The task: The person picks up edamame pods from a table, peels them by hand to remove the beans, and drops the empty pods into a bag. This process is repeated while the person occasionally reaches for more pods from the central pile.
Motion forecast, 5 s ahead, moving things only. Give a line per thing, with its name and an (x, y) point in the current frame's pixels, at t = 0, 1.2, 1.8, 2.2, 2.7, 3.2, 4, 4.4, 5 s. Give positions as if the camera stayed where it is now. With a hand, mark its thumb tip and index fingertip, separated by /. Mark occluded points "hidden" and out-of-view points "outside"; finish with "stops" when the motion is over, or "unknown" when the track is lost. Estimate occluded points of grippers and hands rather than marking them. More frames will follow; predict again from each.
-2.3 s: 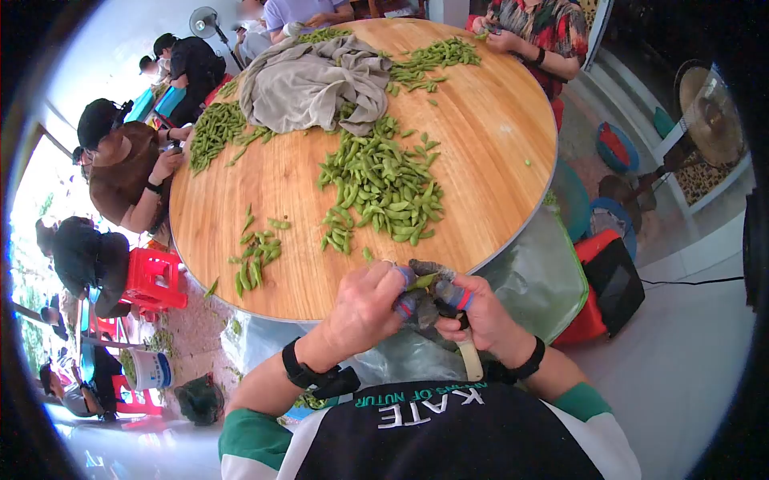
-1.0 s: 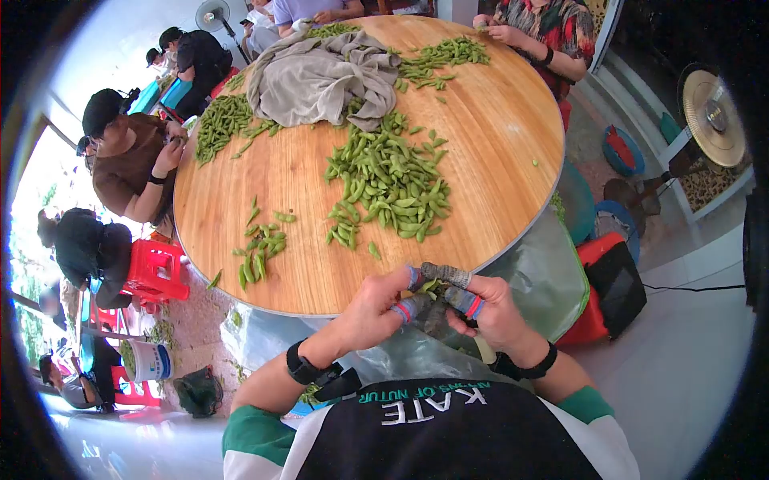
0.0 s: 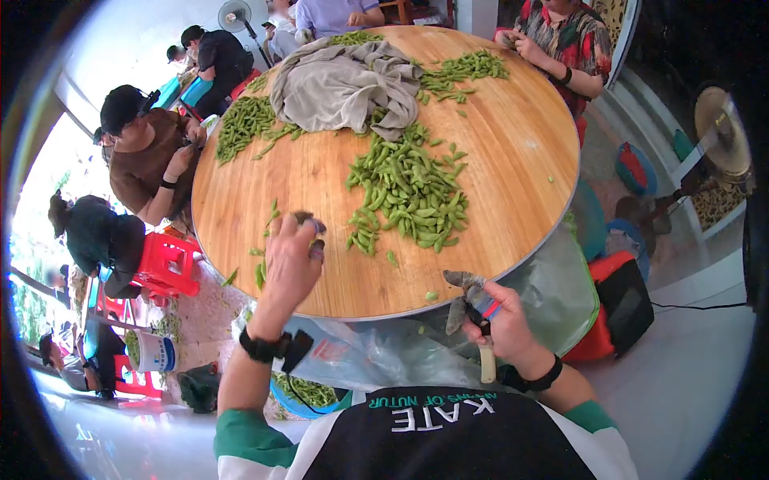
small knife with pale handle: (487, 356) (479, 356) (483, 357) (485, 359) (484, 355) hidden hidden hidden (506, 323)
green edamame pod: hidden (452, 269) (452, 280) (453, 280) (450, 281) (460, 289) (445, 326) (354, 265) (262, 198)
left hand: (321, 248)/(328, 231) (438, 286)/(440, 267) (438, 289)/(435, 273) (438, 291)/(438, 278) (431, 281)/(437, 279) (435, 309)/(444, 292) (432, 338)/(446, 315) (323, 277)/(331, 256) (348, 246)/(350, 232)
right hand: (473, 295)/(450, 278) (471, 287)/(449, 280) (469, 291)/(448, 280) (471, 282)/(451, 286) (464, 288)/(448, 287) (458, 299)/(465, 274) (469, 326)/(469, 311) (465, 305)/(463, 288) (440, 332)/(433, 318)

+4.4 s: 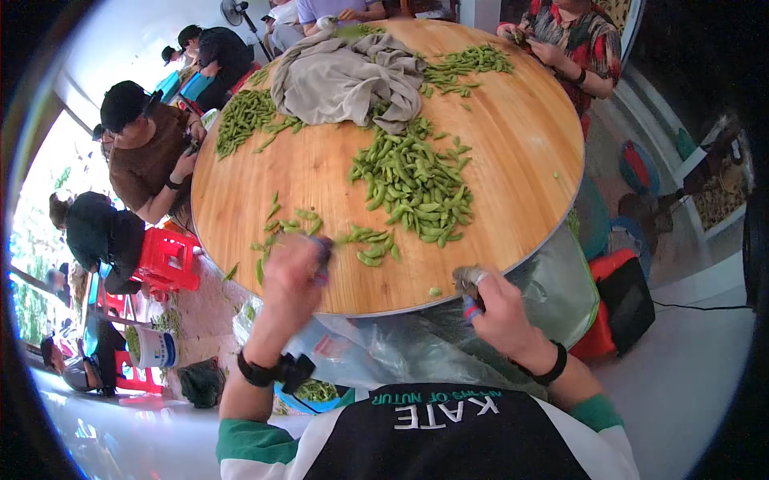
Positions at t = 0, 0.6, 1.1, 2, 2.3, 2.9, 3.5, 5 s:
small knife with pale handle: hidden (511, 320) (483, 350) (486, 359) (492, 363) (488, 359) hidden (475, 357)
green edamame pod: (357, 260) (263, 192) stops
green edamame pod: hidden hidden (447, 275) (455, 281) (460, 287) (451, 281) (452, 283) hidden
left hand: (325, 272)/(333, 251) (350, 240)/(352, 226) (424, 282)/(437, 273) (437, 285)/(445, 282) (438, 289)/(448, 293) (437, 295)/(436, 281) (435, 300)/(440, 299) (418, 284)/(420, 281)
right hand: (470, 302)/(468, 284) (444, 328)/(437, 315) (468, 284)/(442, 268) (474, 293)/(449, 276) (476, 294)/(450, 286) (474, 280)/(448, 288) (458, 296)/(457, 270) (455, 297)/(431, 275)

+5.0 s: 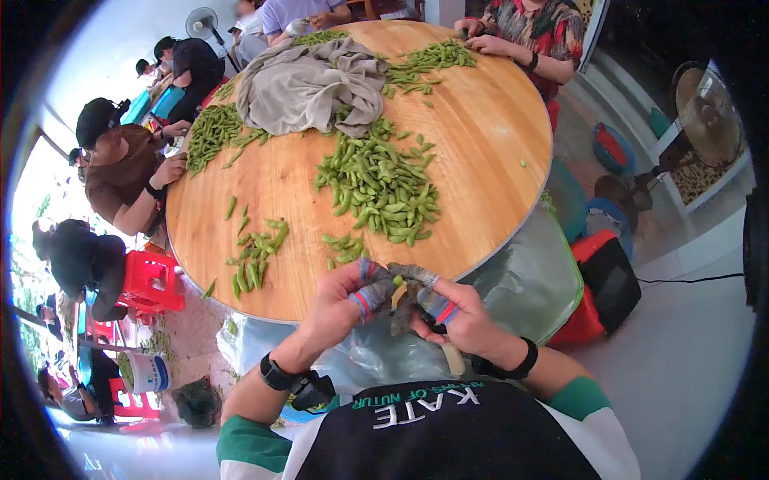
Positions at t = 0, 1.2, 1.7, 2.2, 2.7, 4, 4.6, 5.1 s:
green edamame pod: (398, 282) (408, 290) (412, 286) (419, 296) hidden hidden hidden hidden
green edamame pod: (330, 264) (330, 264) (330, 264) (330, 264) (330, 264) (409, 282) (413, 276) (413, 273)
left hand: (386, 285)/(389, 282) (387, 307)/(396, 289) (398, 283)/(399, 284) (405, 285)/(405, 297) (320, 299)/(324, 282) (399, 297)/(403, 287) (402, 298)/(401, 282) (396, 286)/(401, 282)
right hand: (424, 295)/(398, 275) (430, 289)/(407, 289) (432, 287)/(413, 290) (418, 306)/(418, 287) (424, 320)/(418, 304) (433, 291)/(408, 294) (435, 278)/(411, 282) (432, 285)/(412, 284)

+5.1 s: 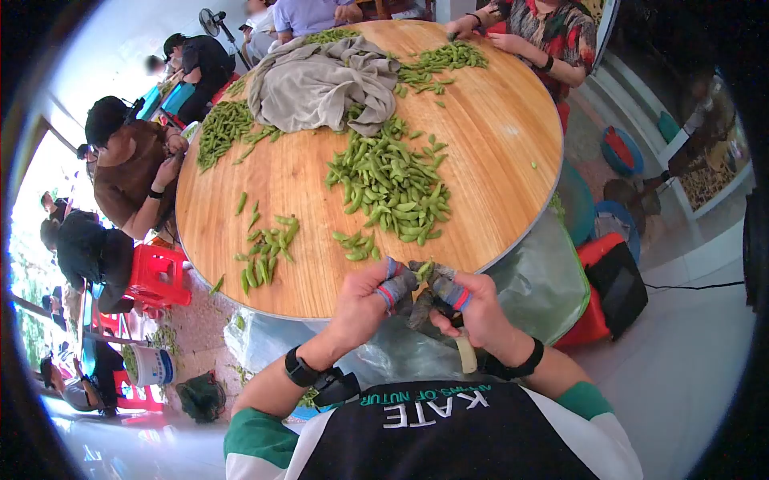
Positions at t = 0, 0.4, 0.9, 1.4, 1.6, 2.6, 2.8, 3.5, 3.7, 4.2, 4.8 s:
green edamame pod: (424, 272) (430, 283) (426, 303) hidden hidden hidden hidden hidden hidden hidden hidden
green edamame pod: hidden hidden hidden hidden hidden (415, 282) (417, 284) (430, 293) hidden hidden hidden
left hand: (406, 285)/(411, 281) (405, 306)/(415, 292) (403, 333)/(411, 320) (306, 247)/(317, 228) (329, 248)/(335, 235) (399, 292)/(403, 276) (399, 290)/(399, 276) (412, 299)/(411, 284) (327, 273)/(332, 258) (331, 247)/(333, 232) (413, 287)/(420, 270)
right hand: (442, 284)/(422, 283) (432, 298)/(436, 262) (432, 315)/(437, 300) (425, 316)/(412, 298) (441, 296)/(420, 285) (440, 303)/(414, 273) (442, 305)/(416, 269) (438, 303)/(430, 279) (443, 303)/(430, 284) (452, 284)/(426, 273) (448, 289)/(423, 271)

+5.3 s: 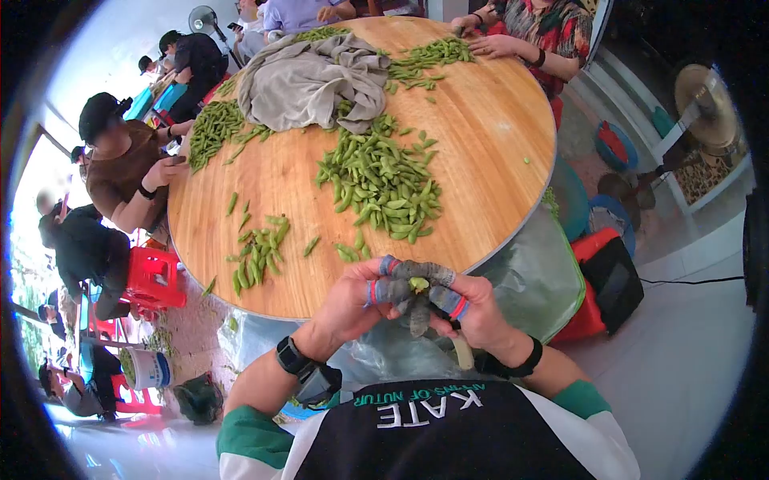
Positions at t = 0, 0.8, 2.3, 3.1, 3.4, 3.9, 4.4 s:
left hand: (404, 288)/(411, 276) (410, 293)/(410, 280) (312, 283)/(321, 260) (341, 247)/(351, 237) (357, 249)/(357, 236) (405, 283)/(409, 272) (406, 285)/(406, 270)
right hand: (437, 289)/(411, 275) (440, 285)/(417, 287) (432, 313)/(422, 297) (445, 285)/(417, 272) (445, 282)/(419, 266) (443, 285)/(418, 263) (440, 297)/(418, 267)

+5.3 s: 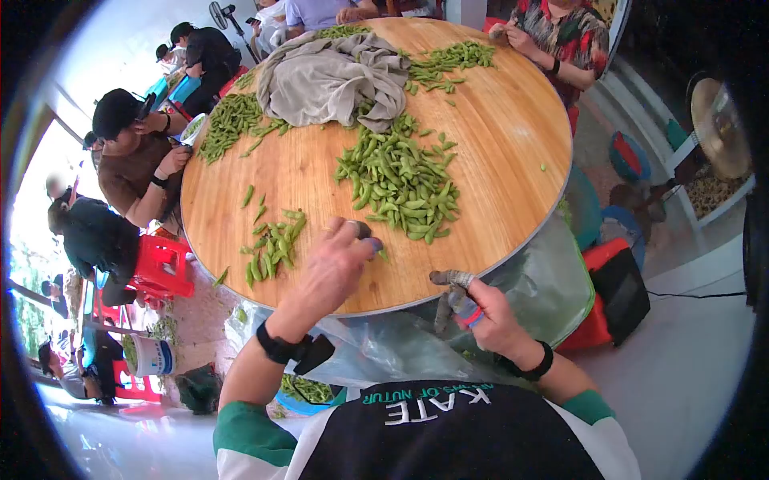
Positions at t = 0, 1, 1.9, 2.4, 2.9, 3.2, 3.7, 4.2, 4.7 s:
green edamame pod: hidden (419, 267) (433, 278) (433, 293) hidden hidden hidden hidden hidden
left hand: (353, 259)/(365, 245) (411, 277)/(410, 261) (424, 281)/(416, 262) (420, 282)/(419, 266) (320, 260)/(330, 242) (350, 260)/(354, 248) (342, 274)/(346, 261) (413, 288)/(426, 276) (417, 278)/(428, 278)
right hand: (456, 300)/(439, 278) (452, 292)/(434, 268) (451, 293)/(430, 270) (441, 308)/(435, 282) (446, 314)/(431, 292) (456, 295)/(432, 277) (452, 298)/(430, 278) stops

